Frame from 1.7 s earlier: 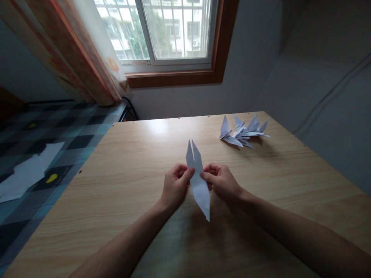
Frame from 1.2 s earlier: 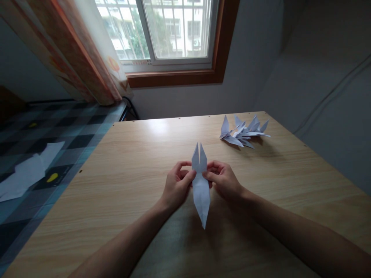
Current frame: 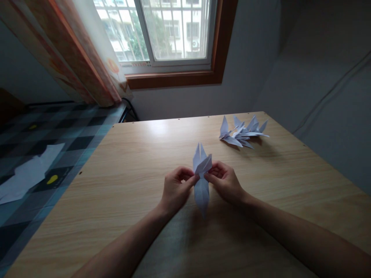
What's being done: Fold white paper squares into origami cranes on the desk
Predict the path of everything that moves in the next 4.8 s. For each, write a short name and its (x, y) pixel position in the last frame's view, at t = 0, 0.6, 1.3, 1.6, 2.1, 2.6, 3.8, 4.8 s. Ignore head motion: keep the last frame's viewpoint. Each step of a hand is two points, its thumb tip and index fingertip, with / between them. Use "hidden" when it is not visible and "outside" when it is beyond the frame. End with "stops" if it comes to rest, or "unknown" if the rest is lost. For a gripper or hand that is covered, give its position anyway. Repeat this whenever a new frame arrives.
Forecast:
white origami paper crane: (201, 175) (196, 174) (194, 177) (196, 183) (201, 169) (199, 165) (203, 174) (203, 169)
left hand: (199, 177)/(195, 178) (201, 177)/(199, 176) (194, 170)/(192, 171) (194, 171)/(190, 168) (202, 188)/(190, 162) (199, 177)/(189, 157) (200, 177)/(196, 168) (204, 182)/(202, 177)
right hand: (204, 175)/(207, 171) (201, 182)/(202, 176) (202, 183)/(194, 178) (202, 183)/(196, 182) (202, 179)/(203, 179) (200, 181)/(205, 182) (204, 173)/(206, 176) (197, 189)/(203, 174)

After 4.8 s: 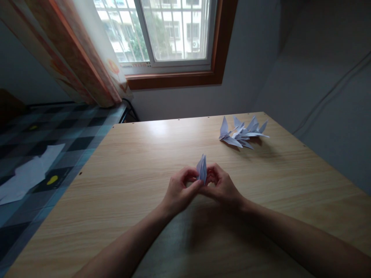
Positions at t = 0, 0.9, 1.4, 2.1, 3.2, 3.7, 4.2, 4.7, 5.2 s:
white origami paper crane: (202, 170) (201, 169) (198, 171) (201, 181) (198, 179) (198, 180) (197, 181) (199, 177) (201, 174)
left hand: (203, 183)/(202, 178) (197, 177)/(190, 175) (200, 179)/(192, 165) (203, 181)/(202, 177) (199, 177)/(195, 176) (201, 179)/(195, 178) (203, 179)/(195, 180) (197, 175)/(196, 182) (196, 176)/(187, 167)
right hand: (197, 189)/(203, 175) (201, 181)/(205, 166) (200, 185)/(197, 175) (209, 176)/(212, 166) (206, 175)/(207, 174) (206, 178)/(208, 177) (202, 179)/(204, 180) (207, 171)/(209, 175) (210, 166)/(212, 176)

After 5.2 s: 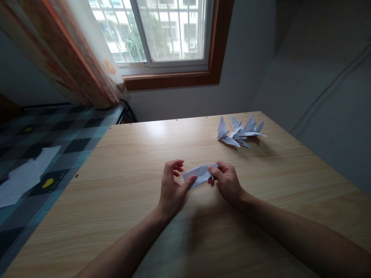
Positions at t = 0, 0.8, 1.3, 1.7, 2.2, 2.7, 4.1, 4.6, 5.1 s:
white origami paper crane: (199, 175) (199, 180) (201, 170) (198, 159) (198, 158) (220, 139) (221, 140) (221, 140) (192, 166)
left hand: (194, 176)/(184, 167) (204, 194)/(199, 190) (188, 171)/(188, 177) (175, 161)/(172, 166) (173, 160)/(168, 165) (173, 160)/(170, 164) (200, 208)/(190, 169) (187, 180)/(189, 168) (193, 181)/(184, 156)
right hand: (208, 166)/(210, 176) (205, 186)/(206, 191) (215, 162)/(215, 171) (224, 152)/(225, 156) (224, 151)/(226, 155) (233, 144)/(234, 149) (211, 212)/(201, 171) (220, 158)/(224, 141) (196, 188)/(196, 162)

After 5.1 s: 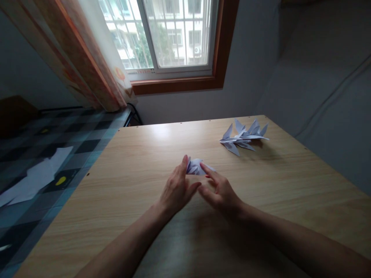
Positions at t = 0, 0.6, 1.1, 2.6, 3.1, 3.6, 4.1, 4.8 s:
white origami paper crane: (196, 168) (196, 169) (198, 169) (195, 168) (197, 177) (200, 180) (186, 169) (197, 180)
left hand: (197, 182)/(189, 158) (194, 171)/(191, 170) (204, 186)/(197, 179) (189, 175)/(198, 180) (198, 180)/(190, 169) (200, 181)/(201, 176) (186, 169)/(186, 174) (197, 178)/(190, 174)
right hand: (199, 189)/(199, 163) (191, 178)/(193, 174) (198, 179)/(200, 171) (205, 171)/(199, 176) (201, 177)/(205, 169) (203, 177)/(204, 178) (196, 183)/(195, 186) (202, 176)/(202, 181)

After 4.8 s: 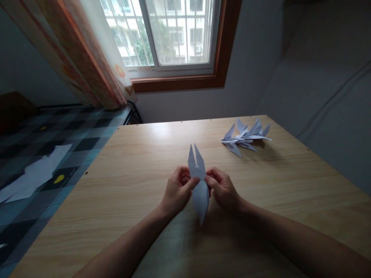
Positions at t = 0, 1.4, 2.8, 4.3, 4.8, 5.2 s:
white origami paper crane: (199, 181) (201, 182) (201, 184) (202, 187) (200, 186) (202, 190)
left hand: (198, 178)/(191, 174) (197, 183)/(192, 166) (200, 187)/(195, 178) (200, 184)/(187, 183) (199, 181)/(187, 180) (200, 183)/(188, 181)
right hand: (204, 176)/(204, 182) (202, 177)/(209, 171) (201, 183)/(201, 176) (204, 189)/(201, 177) (204, 189)/(200, 178) (205, 190)/(200, 180)

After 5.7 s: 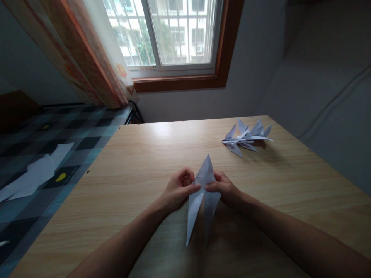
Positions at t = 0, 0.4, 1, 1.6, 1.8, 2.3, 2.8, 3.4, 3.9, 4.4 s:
white origami paper crane: (204, 192) (203, 189) (203, 187) (197, 177) (198, 176) (198, 173) (199, 177) (193, 174) (189, 168) (193, 168)
left hand: (202, 186)/(191, 182) (200, 184)/(189, 181) (199, 184)/(189, 180) (193, 173)/(182, 173) (192, 174)/(186, 167) (190, 178)/(192, 174) (195, 176)/(192, 178) (188, 171)/(181, 157) (185, 169)/(177, 154) (200, 184)/(185, 154)
right hand: (205, 188)/(202, 184) (205, 192)/(200, 180) (206, 193)/(198, 179) (201, 177)/(205, 169) (205, 171)/(209, 165) (207, 173)/(207, 172) (207, 171)/(209, 172) (199, 184)/(201, 166) (203, 177)/(202, 184) (205, 177)/(214, 184)

